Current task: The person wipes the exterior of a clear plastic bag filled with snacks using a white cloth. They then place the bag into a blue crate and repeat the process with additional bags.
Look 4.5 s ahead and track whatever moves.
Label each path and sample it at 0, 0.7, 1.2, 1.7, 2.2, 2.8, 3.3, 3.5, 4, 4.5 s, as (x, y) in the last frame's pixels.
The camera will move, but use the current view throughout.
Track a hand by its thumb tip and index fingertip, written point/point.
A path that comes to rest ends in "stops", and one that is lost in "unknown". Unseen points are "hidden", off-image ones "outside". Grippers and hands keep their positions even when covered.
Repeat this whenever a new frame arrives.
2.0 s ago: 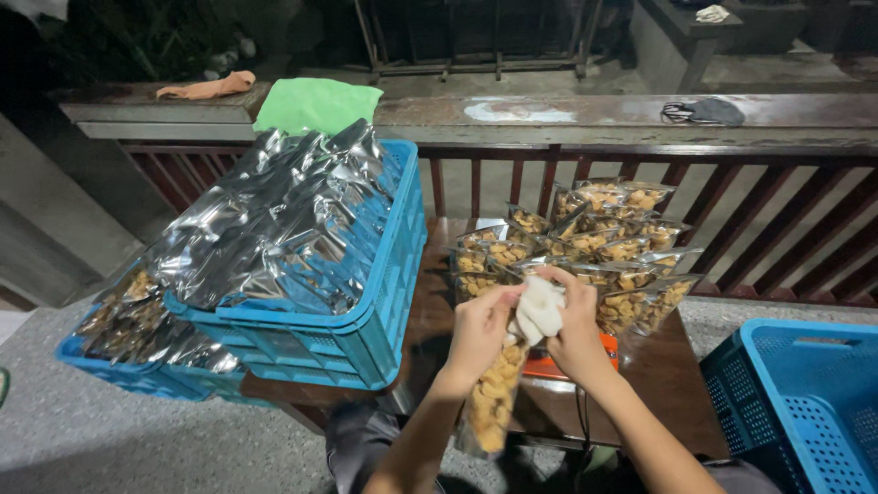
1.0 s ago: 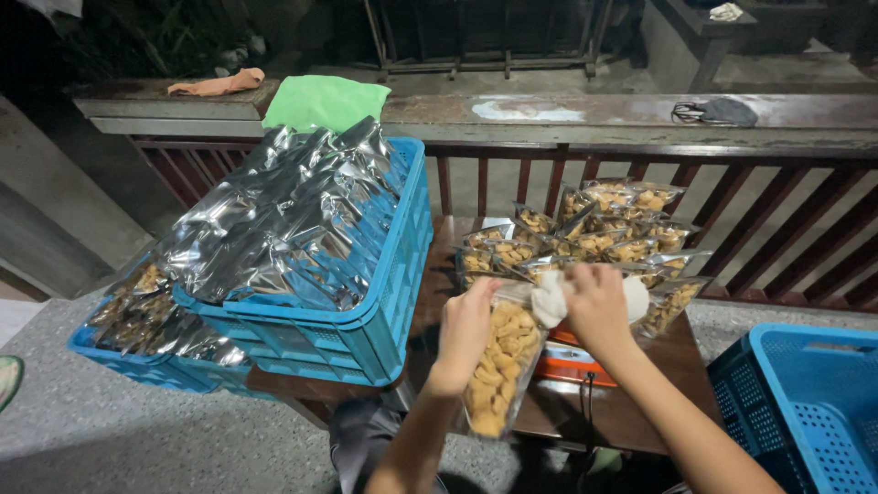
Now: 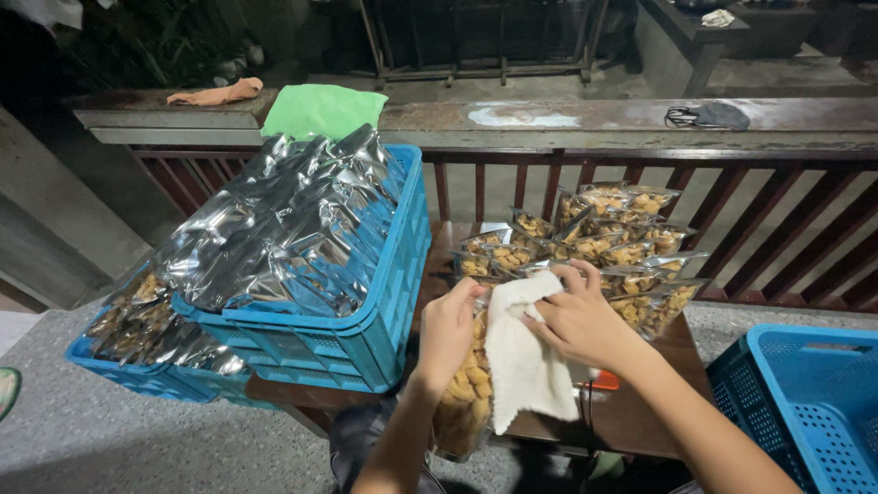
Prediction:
white cloth: (525, 350) (537, 360) (569, 303) (493, 330) (520, 357) (521, 371) (533, 385) (507, 355) (489, 396) (495, 416)
clear foil-backed snack bag: (466, 384) (477, 381) (527, 353) (481, 283) (461, 299) (450, 290) (471, 301) (491, 286) (464, 304) (469, 322)
left hand: (469, 296)/(483, 287) (463, 291)/(470, 288) (521, 311)/(501, 286) (499, 338)/(494, 305) (449, 314)/(473, 306) (404, 293)/(447, 268) (427, 281)/(471, 276) (447, 307)/(506, 298) (425, 305)/(455, 282) (441, 324)/(454, 297)
right hand: (528, 322)/(537, 311) (548, 333)/(545, 319) (570, 304)/(562, 290) (496, 340)/(514, 298) (503, 380)/(502, 347) (503, 370)/(505, 345) (505, 388)/(504, 355) (479, 340)/(483, 306) (455, 371)/(473, 325) (473, 383)/(494, 324)

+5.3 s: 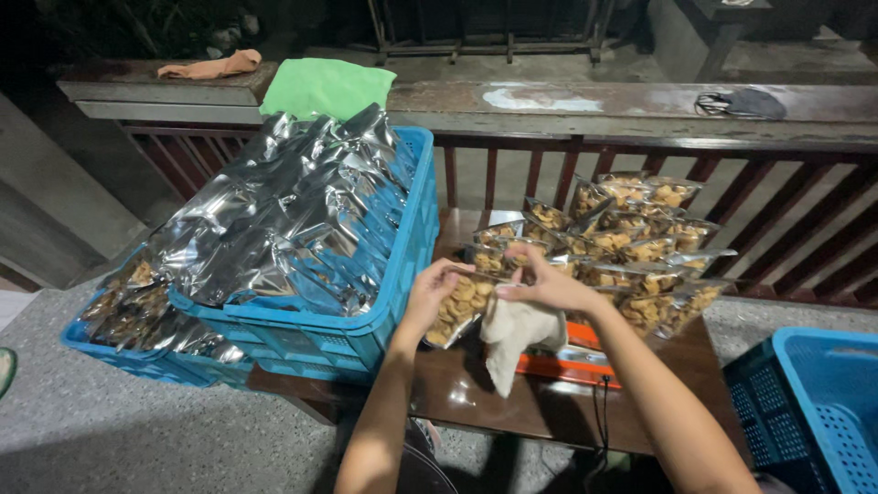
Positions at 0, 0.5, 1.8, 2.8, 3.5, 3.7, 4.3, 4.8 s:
white cloth: (519, 336) (509, 334) (470, 326) (471, 359) (553, 379) (585, 394) (621, 446) (637, 410)
clear foil-backed snack bag: (460, 307) (464, 285) hidden hidden (498, 295) stops
clear foil-backed snack bag: hidden hidden hidden (364, 259) (536, 297) (525, 373) (535, 442) (559, 460)
left hand: (458, 273)/(468, 269) (455, 284)/(457, 276) (417, 258)/(413, 251) (418, 266)/(399, 272) (553, 309)/(540, 287) (528, 296)/(513, 280) (527, 361)/(529, 361) (538, 364)/(550, 370)
right hand: (504, 298)/(507, 262) (488, 286)/(484, 279) (517, 303)/(497, 293) (442, 345)/(442, 315) (533, 345)/(525, 330) (575, 332)/(558, 332) (597, 409)/(588, 378) (591, 356)/(578, 331)

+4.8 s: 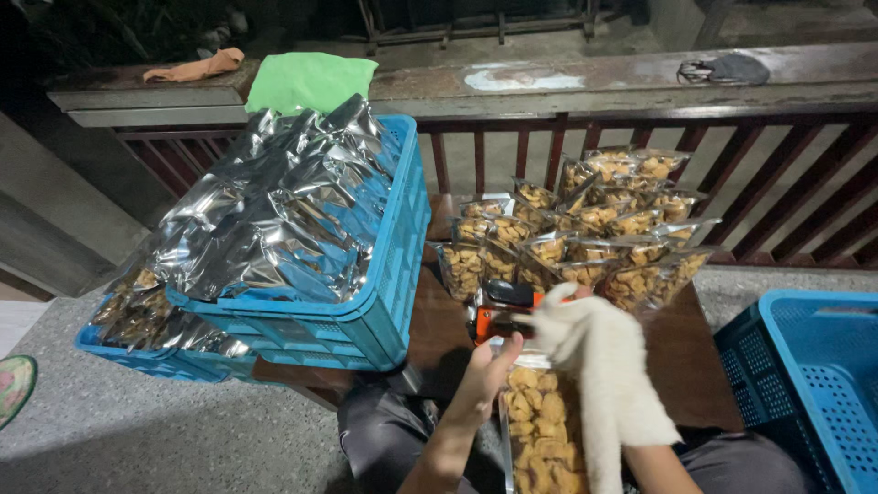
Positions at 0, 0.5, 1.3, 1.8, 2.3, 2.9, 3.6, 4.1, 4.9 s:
white cloth: (606, 373) (659, 367) (551, 378) (559, 387) (537, 341) (547, 344) (534, 358) (527, 359) (557, 318)
clear foil-backed snack bag: (540, 428) (523, 428) (523, 440) (518, 429) (507, 395) (507, 380) (483, 391) (485, 367) (513, 360)
left hand: (517, 338)/(529, 344) (513, 338)/(519, 340) (516, 352)/(519, 343) (515, 333)/(537, 338) (515, 297)/(519, 304) (505, 295)/(513, 299) (508, 311)/(514, 294) (496, 294)/(503, 293) (495, 272)/(499, 278)
right hand: (561, 326)/(550, 302) (640, 309)/(629, 286) (547, 391)/(539, 359) (530, 349)/(536, 341) (523, 324)/(528, 310) (539, 321)/(543, 309) (523, 314)/(527, 291) (541, 328)/(544, 313) (561, 314)/(550, 297)

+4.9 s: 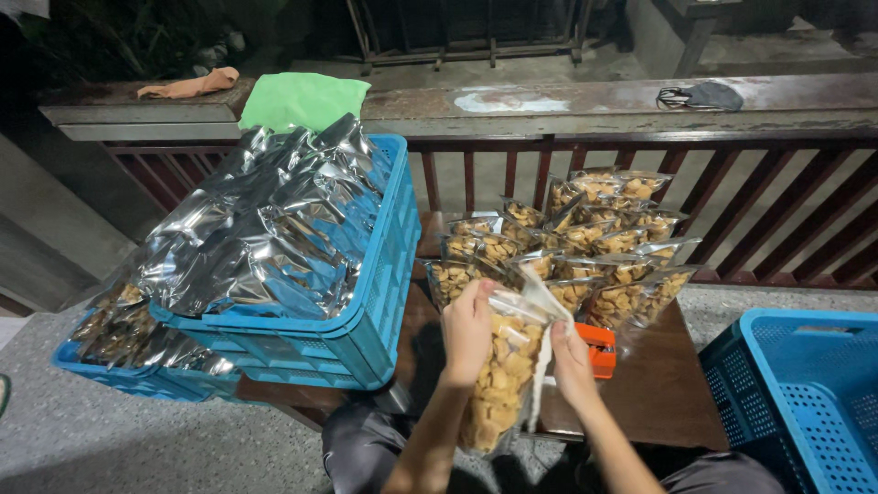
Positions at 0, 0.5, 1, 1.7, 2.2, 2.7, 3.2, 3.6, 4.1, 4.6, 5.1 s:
white cloth: (546, 329) (566, 330) (515, 320) (498, 337) (507, 348) (521, 332) (494, 351) (524, 349) (466, 356) (475, 363) (478, 355)
clear foil-backed snack bag: (502, 370) (530, 330) (513, 348) (461, 276) (446, 279) (461, 269) (462, 278) (483, 280) (465, 254) (448, 277) (460, 263)
left hand: (484, 284)/(488, 289) (525, 313)/(504, 279) (503, 325)/(508, 299) (469, 309)/(481, 282) (409, 288)/(446, 268) (419, 277)/(474, 269) (433, 295)/(460, 255) (459, 266)/(405, 249) (433, 305)/(487, 278) (430, 315)/(465, 283) (457, 341)/(469, 296)
right hand: (549, 324)/(539, 308) (548, 330)/(544, 311) (504, 317)/(510, 267) (490, 315)/(513, 270) (504, 335)/(515, 294) (503, 400)/(475, 359) (477, 347)/(520, 283) (531, 361)/(548, 323) (462, 356)/(452, 298) (487, 348)/(471, 302) (472, 340)/(466, 270)

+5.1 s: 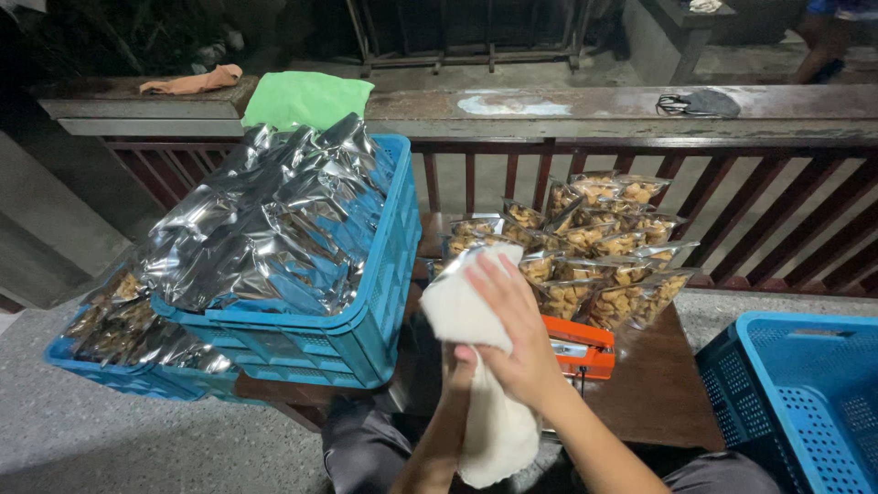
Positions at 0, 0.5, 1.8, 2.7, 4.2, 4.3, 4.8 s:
white cloth: (483, 357) (476, 417) (479, 340) (446, 345) (550, 427) (555, 407) (538, 414)
clear foil-backed snack bag: (462, 268) (418, 297) (452, 299) stops
left hand: (458, 344)/(470, 301) (425, 293)/(396, 271) (443, 300)/(449, 298) (281, 247)/(233, 241) (470, 365)/(463, 380) (474, 370)/(471, 380) (498, 377)/(503, 370)
right hand: (477, 342)/(473, 272) (469, 375)/(483, 358) (476, 283)/(475, 280) (472, 282)/(448, 287) (526, 403)/(517, 383) (537, 399)/(533, 360) (533, 403)/(525, 362)

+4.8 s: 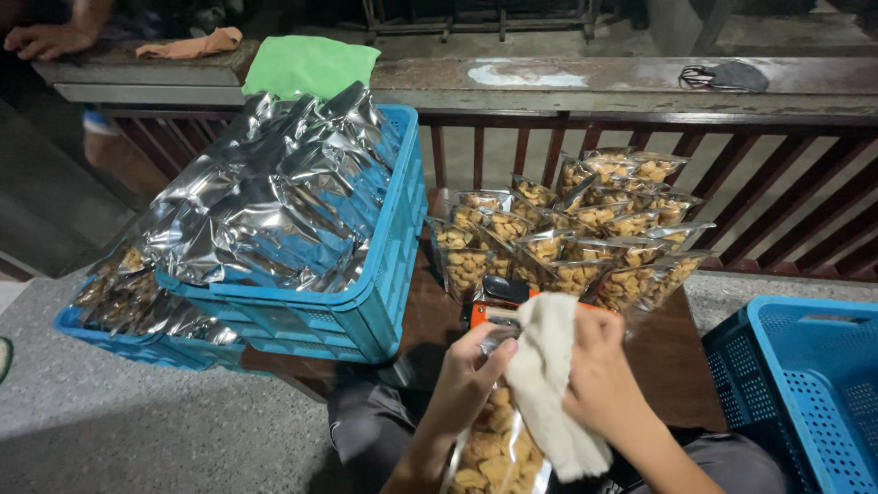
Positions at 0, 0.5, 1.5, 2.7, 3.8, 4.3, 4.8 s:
white cloth: (551, 384) (603, 395) (540, 387) (550, 353) (522, 345) (517, 338) (515, 337)
clear foil-backed snack bag: (497, 432) (505, 421) (501, 433) (501, 407) (482, 409) (468, 387) (468, 385)
left hand: (512, 347)/(517, 340) (517, 340)/(510, 345) (507, 348)/(517, 357) (502, 328)/(496, 341) (502, 318)/(507, 301) (459, 285)/(461, 290) (458, 280)/(458, 291)
right hand: (546, 374)/(540, 332) (585, 353)/(593, 314) (548, 375)/(513, 350) (566, 369)/(550, 350) (511, 321)/(511, 307) (515, 327)/(523, 309) (537, 334)/(535, 317)

